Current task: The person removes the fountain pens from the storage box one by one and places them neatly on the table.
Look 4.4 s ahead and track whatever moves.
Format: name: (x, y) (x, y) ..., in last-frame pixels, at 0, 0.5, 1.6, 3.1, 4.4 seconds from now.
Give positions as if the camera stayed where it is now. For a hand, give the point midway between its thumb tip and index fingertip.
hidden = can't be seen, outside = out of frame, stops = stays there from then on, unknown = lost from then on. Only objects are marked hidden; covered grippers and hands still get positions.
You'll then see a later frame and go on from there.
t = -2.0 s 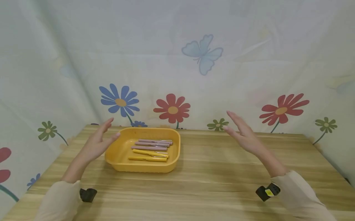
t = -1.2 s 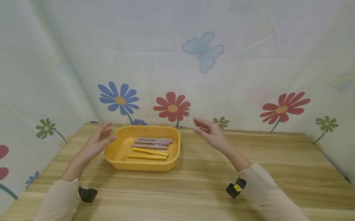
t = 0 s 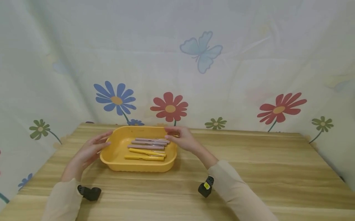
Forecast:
lilac fountain pen: (152, 140) (152, 140) (149, 141) (153, 133) (204, 132)
right hand: (162, 133) (155, 134) (155, 139) (160, 134) (210, 132)

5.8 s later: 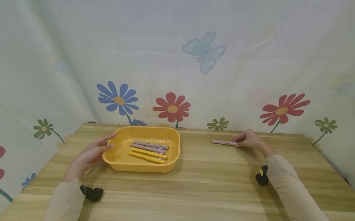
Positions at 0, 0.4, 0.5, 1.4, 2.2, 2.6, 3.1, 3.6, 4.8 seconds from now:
right hand: (229, 142) (229, 142) (229, 141) (228, 135) (210, 123) (193, 128) (176, 133) (161, 137) (152, 144)

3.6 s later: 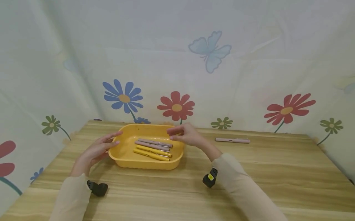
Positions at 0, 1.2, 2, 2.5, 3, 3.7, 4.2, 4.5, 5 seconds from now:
lilac fountain pen: (155, 142) (155, 142) (155, 141) (155, 137) (167, 127) (202, 127) (222, 134) (227, 140) (233, 145)
right hand: (165, 135) (157, 142) (162, 142) (162, 138) (173, 126) (205, 127) (225, 135) (230, 140) (236, 144)

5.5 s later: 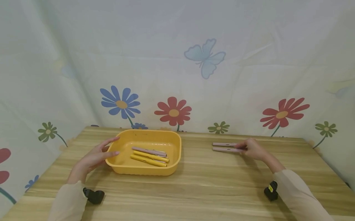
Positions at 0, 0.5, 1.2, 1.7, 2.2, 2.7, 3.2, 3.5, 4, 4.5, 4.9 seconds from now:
right hand: (232, 149) (233, 149) (232, 149) (232, 149) (233, 146) (227, 140) (212, 138) (199, 139) (177, 138) (158, 141) (152, 141)

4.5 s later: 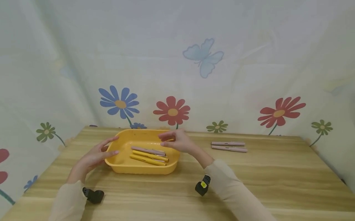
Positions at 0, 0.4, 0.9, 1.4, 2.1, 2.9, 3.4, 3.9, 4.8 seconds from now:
lilac fountain pen: (149, 151) (149, 151) (149, 151) (149, 151) (148, 151) (149, 143) (168, 136) (198, 135) (223, 144)
right hand: (157, 140) (152, 140) (149, 145) (150, 147) (153, 150) (157, 142) (175, 135) (203, 136) (227, 145)

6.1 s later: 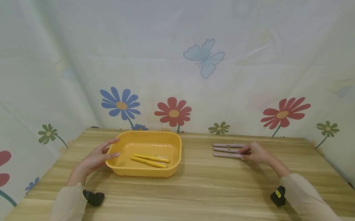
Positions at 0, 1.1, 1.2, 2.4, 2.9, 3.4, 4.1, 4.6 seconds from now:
right hand: (234, 154) (235, 156) (235, 155) (218, 141) (192, 140) (171, 141) (152, 148) (151, 154)

